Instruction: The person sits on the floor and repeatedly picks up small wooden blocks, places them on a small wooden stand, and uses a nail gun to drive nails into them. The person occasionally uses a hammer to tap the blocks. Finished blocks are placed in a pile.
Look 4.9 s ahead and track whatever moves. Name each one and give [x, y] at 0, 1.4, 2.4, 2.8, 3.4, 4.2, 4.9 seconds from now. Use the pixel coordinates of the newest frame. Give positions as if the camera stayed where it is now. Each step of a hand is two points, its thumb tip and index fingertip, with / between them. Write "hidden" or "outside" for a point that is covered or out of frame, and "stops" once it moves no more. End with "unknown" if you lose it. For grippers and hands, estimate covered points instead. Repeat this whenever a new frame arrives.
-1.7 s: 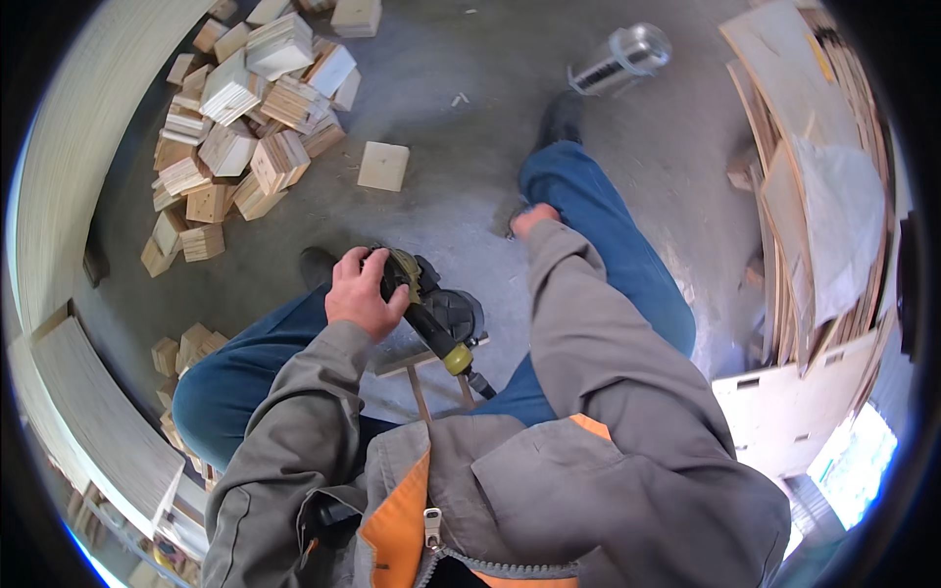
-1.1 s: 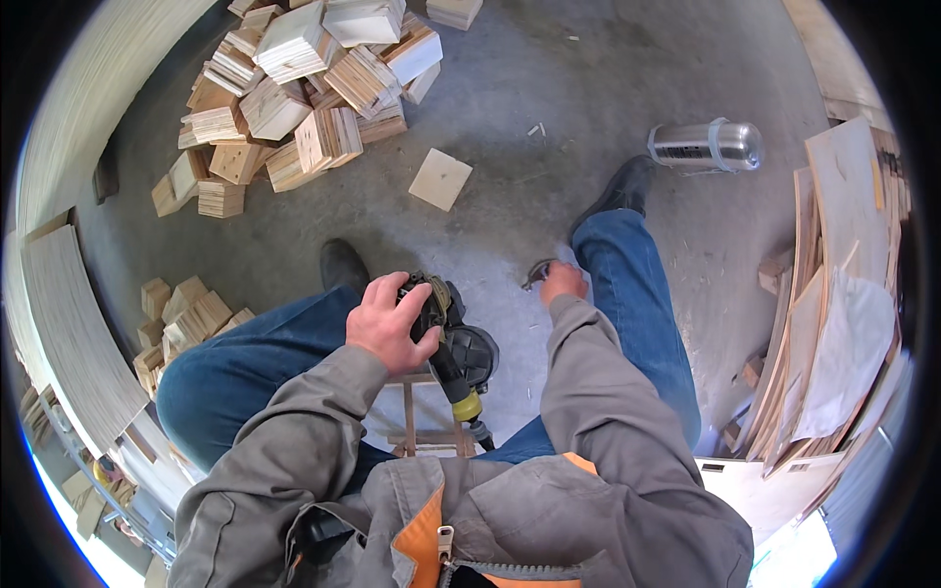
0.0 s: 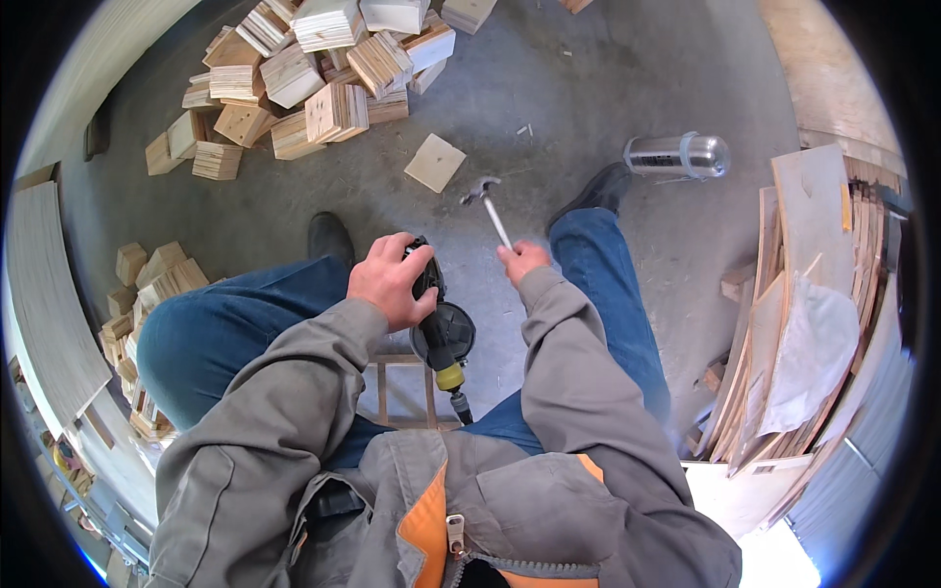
steel claw hammer: [496, 220] [482, 210] [544, 115] [479, 185] [513, 91] [489, 98] [482, 165]
pale plywood block: [435, 163] [435, 163] [435, 163] [448, 106] [439, 109] stops
right hand: [498, 249]/[509, 259] [492, 249]/[501, 258] [524, 192]/[513, 199] [491, 232]/[489, 247] [515, 167]/[503, 180] [502, 167]/[497, 181] [488, 216]/[487, 234]

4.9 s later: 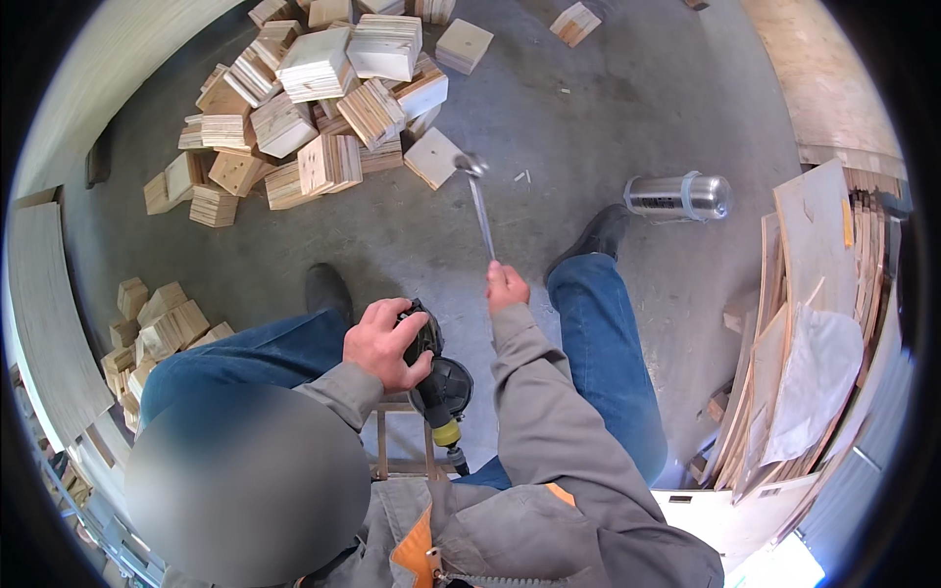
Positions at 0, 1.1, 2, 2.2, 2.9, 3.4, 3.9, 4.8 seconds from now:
black and yellow nail gun: [434, 370] [439, 371] [443, 366] [451, 360] [486, 336] [480, 337] [492, 327] [514, 307]
steel claw hammer: [482, 215] [534, 269] stops
pale plywood block: [434, 157] [434, 157] [434, 157] [434, 157] [434, 157] [440, 159] [394, 186] [200, 467]
left hand: [423, 355]/[423, 319] [434, 351]/[434, 316] [468, 344]/[469, 309] [490, 333]/[486, 295] [427, 238]/[405, 192] [435, 190]/[421, 138] [377, 212]/[389, 154] [218, 477]/[192, 458]
right hand: [488, 266]/[487, 283] [446, 344]/[444, 318] [419, 337]/[420, 338] [429, 348]/[429, 336] [479, 349]/[484, 348] [471, 355]/[479, 347] [477, 342]/[483, 341] [510, 310]/[510, 314]

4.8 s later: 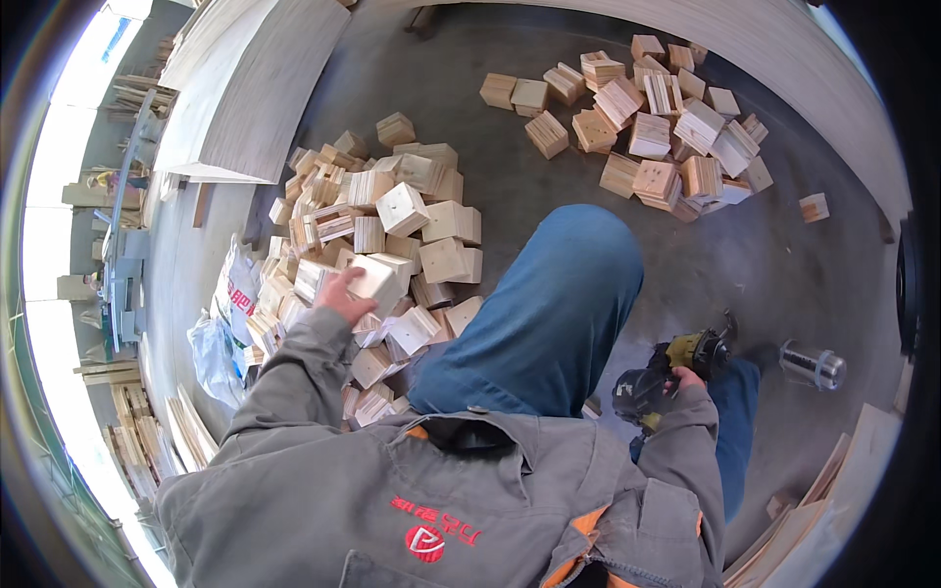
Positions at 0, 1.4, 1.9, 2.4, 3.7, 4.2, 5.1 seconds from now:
black and yellow nail gun: [679, 367] [666, 364] [656, 363] [659, 370] [663, 359] [669, 357] [676, 362]
tan plywood block: [657, 184] [657, 184] [657, 185] [649, 193] [694, 293] stops
left hand: [373, 305]/[362, 272] [605, 140]/[614, 116] [635, 192]/[665, 159] [637, 196]/[660, 165] [662, 296]/[683, 257] [714, 242]/[717, 217] [759, 230]/[762, 196]
right hand: [676, 367]/[672, 371] [653, 365]/[653, 368] [644, 369]/[645, 374] [647, 375]/[646, 380] [651, 366]/[652, 369] [652, 362]/[653, 366] [659, 366]/[660, 368]

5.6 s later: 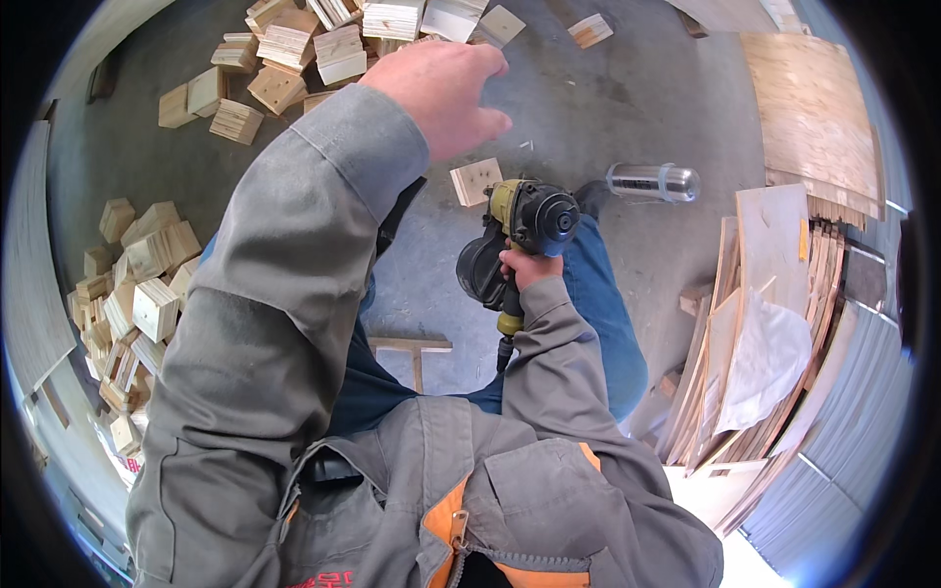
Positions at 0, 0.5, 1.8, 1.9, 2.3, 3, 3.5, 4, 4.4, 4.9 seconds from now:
black and yellow nail gun: [519, 238] [525, 223] [486, 266] [486, 265] [484, 272] [484, 274] [489, 275] [488, 273] [490, 264] [502, 270]
tan plywood block: [476, 182] [476, 182] [476, 182] [476, 182] [479, 184] [467, 153] [467, 175] [478, 170] stops
left hand: [490, 117]/[486, 70] [490, 126]/[486, 78] [450, 202]/[463, 176] [462, 206]/[477, 176] [468, 213]/[478, 173] [459, 175]/[459, 136] [447, 181]/[442, 183] [448, 182]/[436, 182] [533, 91]/[521, 80] [501, 86]/[481, 45]
right hand: [501, 254]/[507, 244] [504, 237]/[509, 232] [479, 285]/[484, 279] [482, 284]/[485, 277] [481, 292]/[484, 282] [479, 293]/[482, 283] [482, 295]/[485, 285] [483, 291]/[484, 282] [478, 282]/[481, 284] [490, 284]/[490, 284]

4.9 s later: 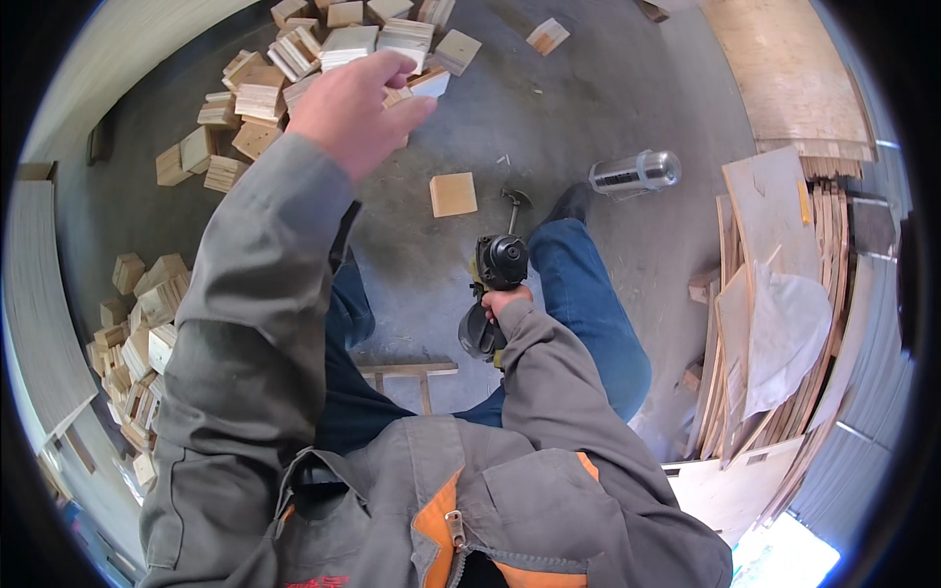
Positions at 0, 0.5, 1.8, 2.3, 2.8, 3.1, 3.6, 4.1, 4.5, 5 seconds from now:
black and yellow nail gun: [494, 284] [508, 251] [503, 292] [504, 291] [490, 291] [490, 296] [490, 301] [500, 283] [507, 281] [510, 276]
tan plywood block: [453, 194] [453, 194] [453, 194] [453, 194] [453, 194] [458, 190] [440, 189] [306, 119] [224, 324] [237, 408]
left hand: [426, 104]/[406, 71] [401, 102]/[379, 70] [411, 118]/[398, 85] [392, 166]/[382, 134] [421, 202]/[425, 158] [448, 219]/[446, 165] [431, 211]/[432, 159] [290, 146]/[292, 80] [249, 341]/[208, 298] [251, 429]/[212, 392]
right hand: [483, 300]/[484, 300] [493, 268]/[498, 256] [487, 302]/[489, 303] [491, 301]/[493, 305] [476, 307]/[478, 312] [476, 313]/[480, 312] [477, 316]/[480, 314] [485, 293]/[487, 299] [500, 284]/[499, 290] [503, 279]/[503, 285]

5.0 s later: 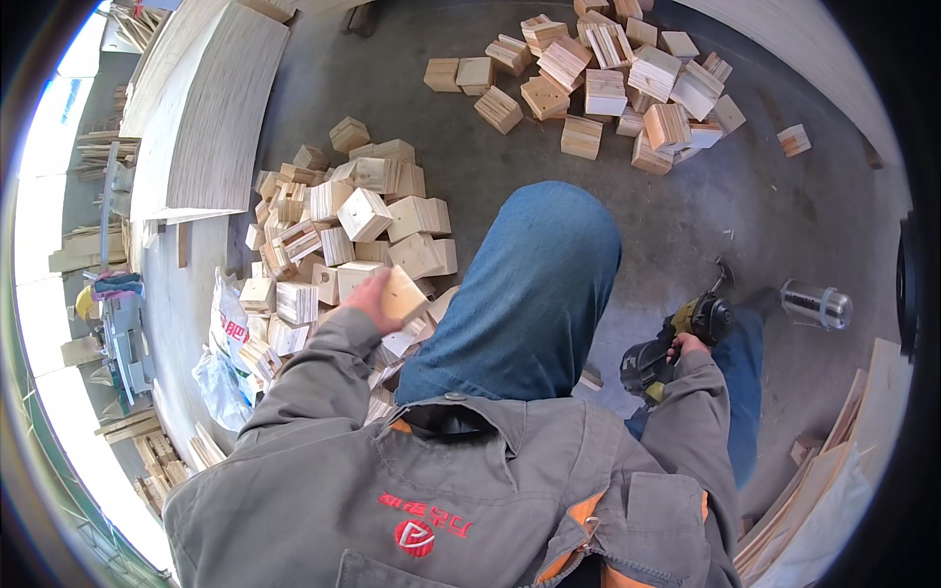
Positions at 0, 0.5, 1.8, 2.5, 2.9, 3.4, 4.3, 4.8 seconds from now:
tan plywood block: [400, 297] [234, 242] hidden hidden hidden hidden hidden hidden
whitish plywood block: [653, 73] [653, 73] [653, 73] [650, 62] [644, 78] [675, 195] [689, 242] [689, 242]
left hand: [400, 322]/[385, 270] [248, 251]/[211, 229] [587, 112]/[594, 76] [655, 76]/[620, 37] [635, 84]/[613, 48] [648, 201]/[670, 170] [643, 232]/[659, 200] [738, 190]/[748, 152]
right hand: [678, 334]/[675, 339] [678, 336]/[676, 342] [664, 341]/[663, 343] [659, 345]/[658, 349] [655, 344]/[654, 347] [651, 338]/[650, 344] [655, 345]/[654, 349] [668, 338]/[667, 341]

